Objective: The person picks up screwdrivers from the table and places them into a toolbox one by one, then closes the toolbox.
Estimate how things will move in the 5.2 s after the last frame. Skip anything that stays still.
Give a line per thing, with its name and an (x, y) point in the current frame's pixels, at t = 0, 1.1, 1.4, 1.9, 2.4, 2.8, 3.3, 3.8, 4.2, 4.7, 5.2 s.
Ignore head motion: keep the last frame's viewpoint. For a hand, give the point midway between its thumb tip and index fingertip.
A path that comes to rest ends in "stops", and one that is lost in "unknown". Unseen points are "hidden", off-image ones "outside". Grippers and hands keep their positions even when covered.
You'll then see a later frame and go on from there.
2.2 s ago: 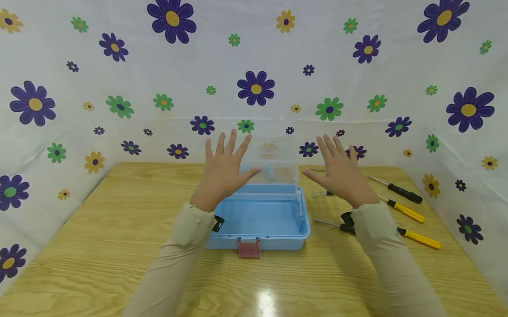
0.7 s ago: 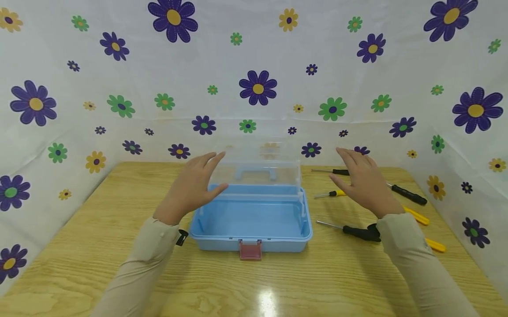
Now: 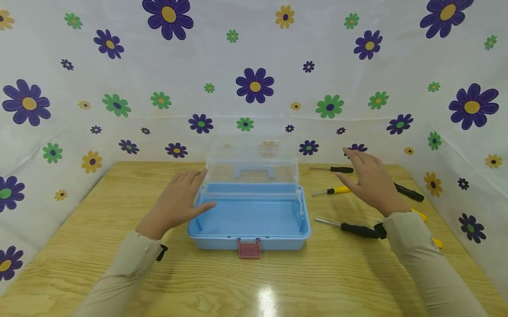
left hand: (206, 186) (199, 207) (199, 210) stops
right hand: (327, 162) (336, 163) (337, 163) (336, 162) (339, 162) (340, 164) (344, 170) (343, 178) (339, 179) (333, 179) (330, 181)

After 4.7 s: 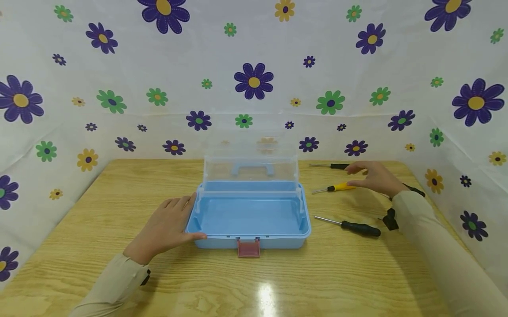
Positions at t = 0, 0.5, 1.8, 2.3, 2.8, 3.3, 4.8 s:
right hand: (333, 177) (330, 178) (332, 185) (332, 188) (332, 190) (333, 190) (333, 185)

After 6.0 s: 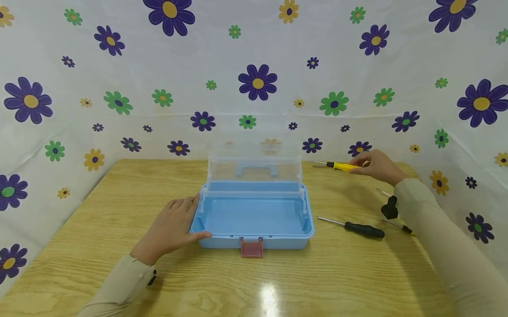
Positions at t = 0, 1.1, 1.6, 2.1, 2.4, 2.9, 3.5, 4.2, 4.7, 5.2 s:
yellow-handled screwdriver: (340, 166) (323, 158) (302, 164) (285, 166) (278, 168) (277, 170) (275, 175) stops
right hand: (336, 169) (321, 161) (302, 166) (284, 168) (277, 170) (276, 173) (274, 176) (274, 174) (275, 173) (280, 172)

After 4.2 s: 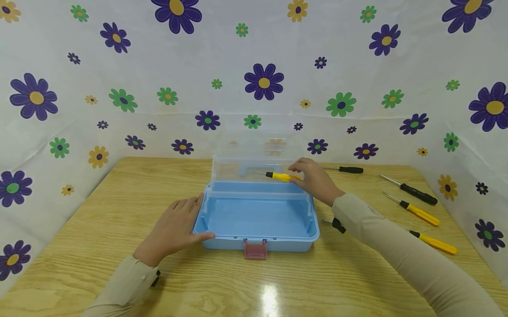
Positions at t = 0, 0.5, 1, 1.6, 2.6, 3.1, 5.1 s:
right hand: (279, 175) (280, 174) (285, 173) (307, 165) (370, 163) (392, 179) unknown

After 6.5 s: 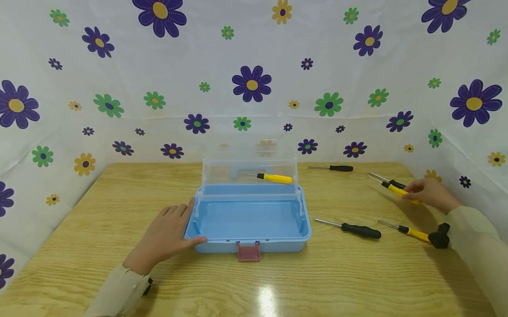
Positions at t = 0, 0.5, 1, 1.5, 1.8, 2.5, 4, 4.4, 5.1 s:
yellow-handled screwdriver: (397, 190) (385, 178) (373, 169) (361, 164) (353, 163) (328, 157) (292, 163) (284, 164) (276, 168)
right hand: (385, 194) (374, 182) (364, 174) (353, 170) (346, 168) (324, 162) (290, 166) (282, 167) (274, 170)

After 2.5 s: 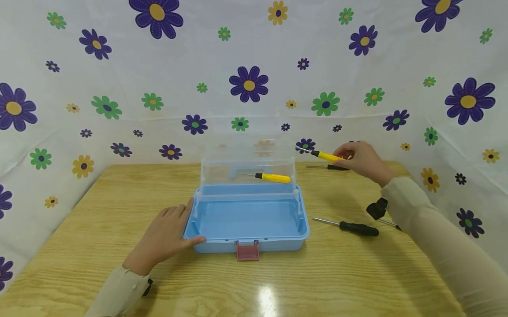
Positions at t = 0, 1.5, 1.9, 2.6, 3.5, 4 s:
yellow-handled screwdriver: (325, 156) (290, 162) (282, 164) (274, 167) (271, 175) (271, 177)
right hand: (321, 162) (288, 165) (280, 167) (272, 170) (270, 175) (269, 177)

